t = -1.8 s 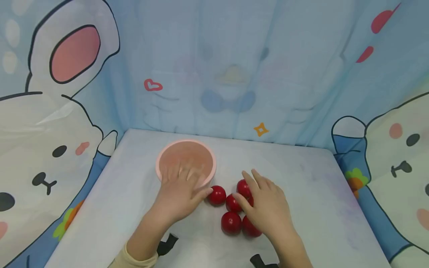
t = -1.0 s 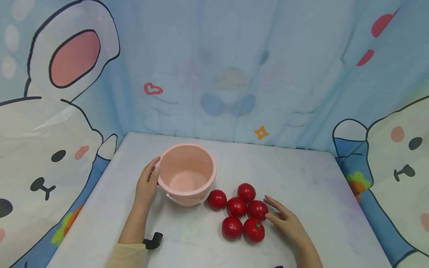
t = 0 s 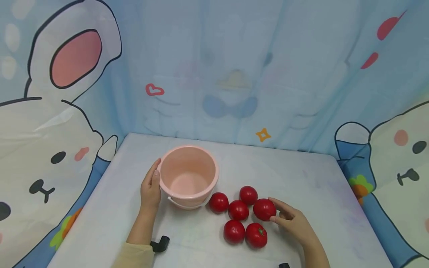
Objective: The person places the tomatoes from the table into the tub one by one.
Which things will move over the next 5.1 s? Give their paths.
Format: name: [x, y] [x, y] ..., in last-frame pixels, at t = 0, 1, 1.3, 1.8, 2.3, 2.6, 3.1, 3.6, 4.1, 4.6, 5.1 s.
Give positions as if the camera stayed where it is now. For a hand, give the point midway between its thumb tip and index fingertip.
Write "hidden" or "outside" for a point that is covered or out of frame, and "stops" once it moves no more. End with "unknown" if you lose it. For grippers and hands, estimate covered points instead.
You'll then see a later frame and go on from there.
red tomato: [256, 235] [178, 168] [173, 182] [172, 185] [176, 182] stops
right hand: [278, 203] [193, 161] [187, 175] [187, 182] [187, 173] [198, 158] [268, 171] [280, 196] [281, 201] stops

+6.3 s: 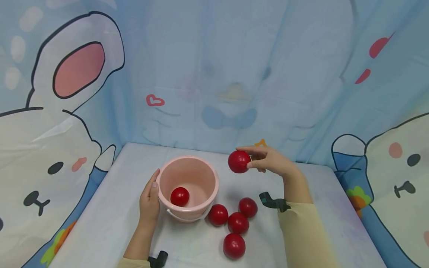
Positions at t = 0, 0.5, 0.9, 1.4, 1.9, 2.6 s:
red tomato: [239, 162] [198, 157] [178, 175] [175, 189] [174, 191] [180, 196]
right hand: [253, 157] [209, 151] [186, 170] [184, 184] [183, 184] [184, 180]

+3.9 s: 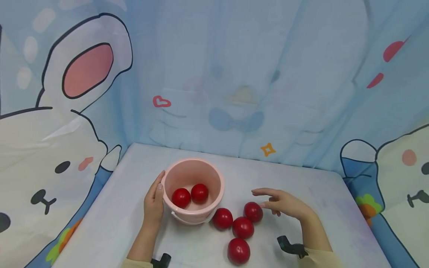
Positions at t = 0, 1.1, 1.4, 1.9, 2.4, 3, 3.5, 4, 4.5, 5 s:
red tomato: [253, 212] [253, 212] [253, 211] [255, 208] [255, 200] [242, 167] [210, 156] [185, 172] [180, 187] [180, 191]
right hand: [266, 196] [266, 206] [265, 207] [266, 204] [266, 195] [255, 164] [222, 154] [196, 169] [190, 183] [189, 184]

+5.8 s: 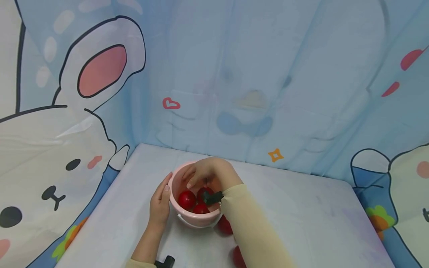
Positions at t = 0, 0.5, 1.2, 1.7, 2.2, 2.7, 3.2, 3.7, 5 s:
red tomato: [248, 234] [248, 234] [248, 234] [248, 234] [249, 235] [250, 233] [256, 216] [245, 183] [188, 189]
right hand: [198, 183] [227, 171] [259, 216] [257, 224] [259, 226] [261, 224] [265, 209] [256, 177] [196, 186]

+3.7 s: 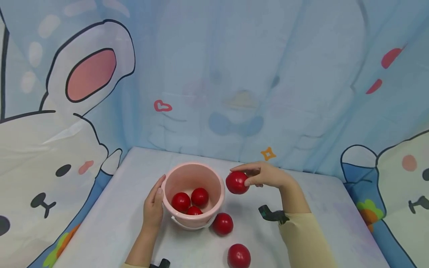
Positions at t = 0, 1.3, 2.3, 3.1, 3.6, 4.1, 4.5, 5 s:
red tomato: [237, 182] [181, 190] [183, 206] stops
right hand: [249, 176] [190, 187] [188, 192] [201, 178] [246, 206] [250, 239] [250, 242] [251, 247]

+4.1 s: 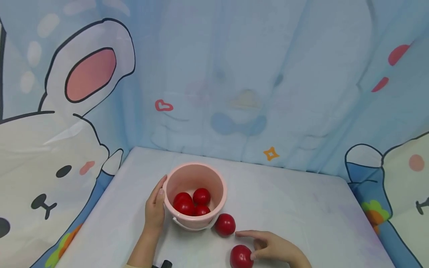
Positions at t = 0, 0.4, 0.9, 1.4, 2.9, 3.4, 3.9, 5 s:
red tomato: [242, 257] [242, 257] [242, 257] [244, 256] [212, 177] [189, 182] [181, 190] [189, 188]
right hand: [253, 240] [252, 244] [254, 249] [255, 247] [224, 170] [200, 175] [191, 185] [195, 178]

